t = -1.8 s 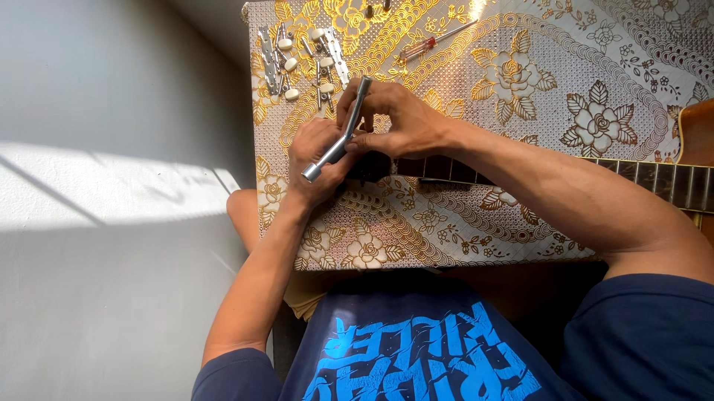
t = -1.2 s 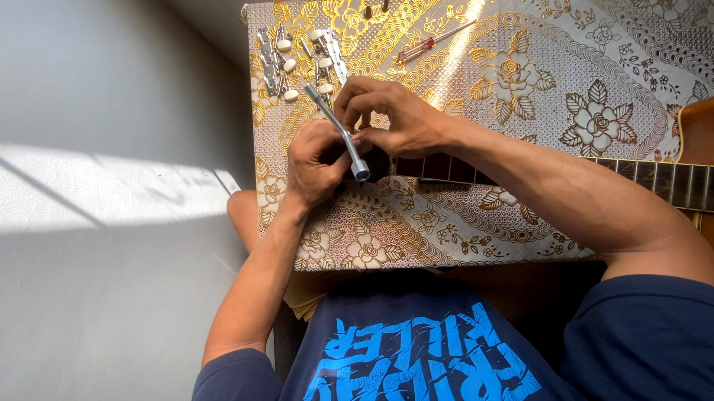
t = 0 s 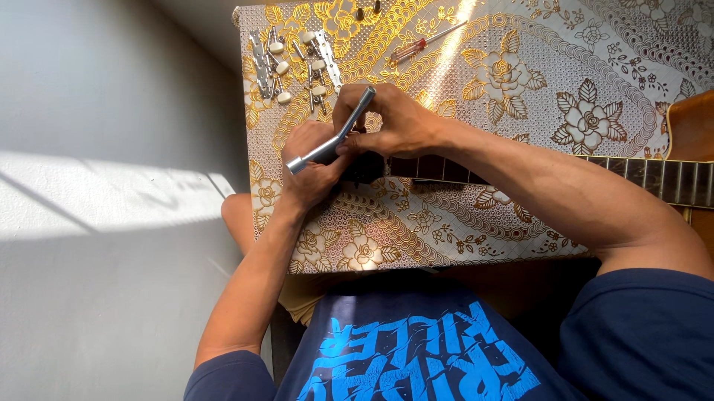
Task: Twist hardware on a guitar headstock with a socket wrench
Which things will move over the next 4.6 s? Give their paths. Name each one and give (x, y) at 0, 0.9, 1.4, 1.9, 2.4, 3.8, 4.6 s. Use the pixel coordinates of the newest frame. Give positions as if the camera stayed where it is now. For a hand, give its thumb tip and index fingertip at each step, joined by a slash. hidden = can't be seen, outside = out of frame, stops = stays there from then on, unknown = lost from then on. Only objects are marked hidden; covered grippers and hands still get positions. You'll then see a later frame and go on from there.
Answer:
right hand: (338, 148)/(341, 136) (335, 139)/(345, 129) (331, 116)/(348, 131) (351, 141)/(344, 141) (332, 131)/(343, 138) (334, 137)/(342, 137) (340, 143)/(344, 139)

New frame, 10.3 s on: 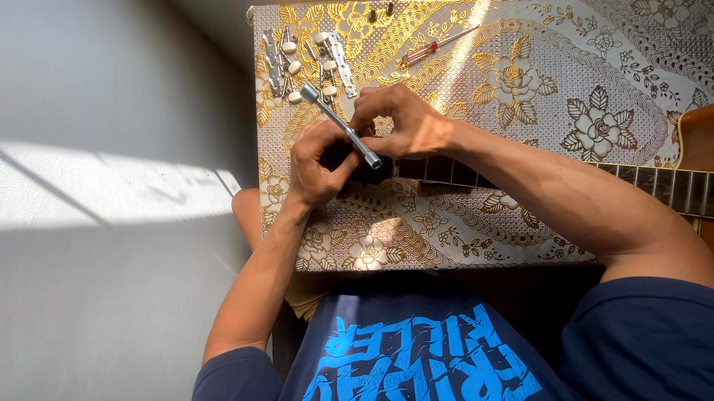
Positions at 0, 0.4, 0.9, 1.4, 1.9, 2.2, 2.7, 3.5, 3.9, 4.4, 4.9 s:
silver Y-shaped socket wrench: (349, 131) (352, 134) (351, 136) (352, 133) (354, 131) (350, 137) (351, 119) (406, 64) (404, 105) (401, 122) hidden
small dark tuner bushing: hidden hidden hidden hidden hidden hidden hidden (365, 138) (365, 138) (365, 138) (346, 127)
left hand: (367, 150)/(355, 147) (367, 147)/(355, 146) (364, 147)/(356, 145) (369, 148)/(357, 148) (367, 147)/(360, 148) (375, 151)/(357, 142) (369, 153)/(362, 142) (364, 148)/(359, 137) (368, 150)/(363, 138) (364, 145)/(359, 137) (349, 134)/(344, 123)
right hand: (354, 143)/(364, 144) (356, 143)/(361, 144) (356, 142)/(361, 143) (356, 142)/(366, 146) (359, 143)/(364, 143) (351, 146)/(361, 145) (350, 128)/(353, 132) (392, 43)/(400, 59) (388, 92)/(406, 37) (405, 100)/(408, 94) (357, 134)/(357, 132)

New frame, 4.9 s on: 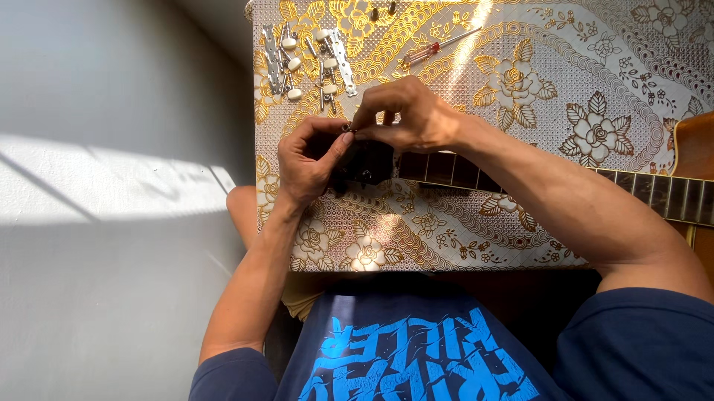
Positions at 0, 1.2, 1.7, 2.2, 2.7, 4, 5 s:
small dark tuner bushing: (347, 128) (345, 134) (349, 132) (348, 131) (350, 137) (402, 37) (400, 14)
left hand: (349, 135)/(344, 124) (336, 123)/(342, 134) (341, 126)/(346, 130) (340, 132)/(344, 130) (349, 141)/(346, 136) (347, 139)/(344, 142) (329, 135)/(335, 133)
right hand: (358, 135)/(357, 133) (349, 135)/(353, 135) (353, 134)/(356, 133) (352, 137)/(355, 134) (353, 142)/(349, 132) (411, 39)/(414, 37) (398, 111)/(415, 96)

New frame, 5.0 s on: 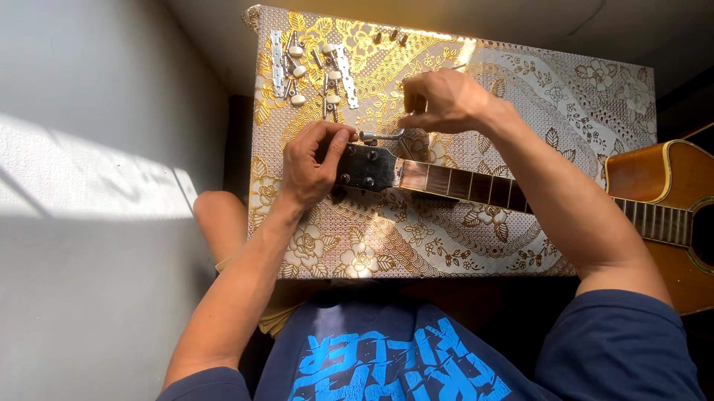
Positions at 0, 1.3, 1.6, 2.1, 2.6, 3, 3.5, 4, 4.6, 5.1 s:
silver Y-shaped socket wrench: (399, 135) (388, 107) (387, 113) (386, 121) (383, 118) (378, 125) (312, 159) (309, 166) stops
left hand: (347, 138)/(349, 138) (358, 144)/(358, 127) (345, 133)/(346, 118) (340, 127)/(338, 111) (310, 118)/(321, 117) (296, 151)/(315, 139) (294, 159)/(311, 151) (296, 158)/(314, 151) (300, 158)/(317, 153) (324, 178)/(319, 176)
right hand: (401, 125)/(416, 113) (398, 115)/(406, 96) (395, 121)/(396, 101) (394, 127)/(387, 111) (385, 130)/(390, 126) (377, 134)/(378, 130) (314, 168)/(309, 175) (314, 172)/(310, 183) stops

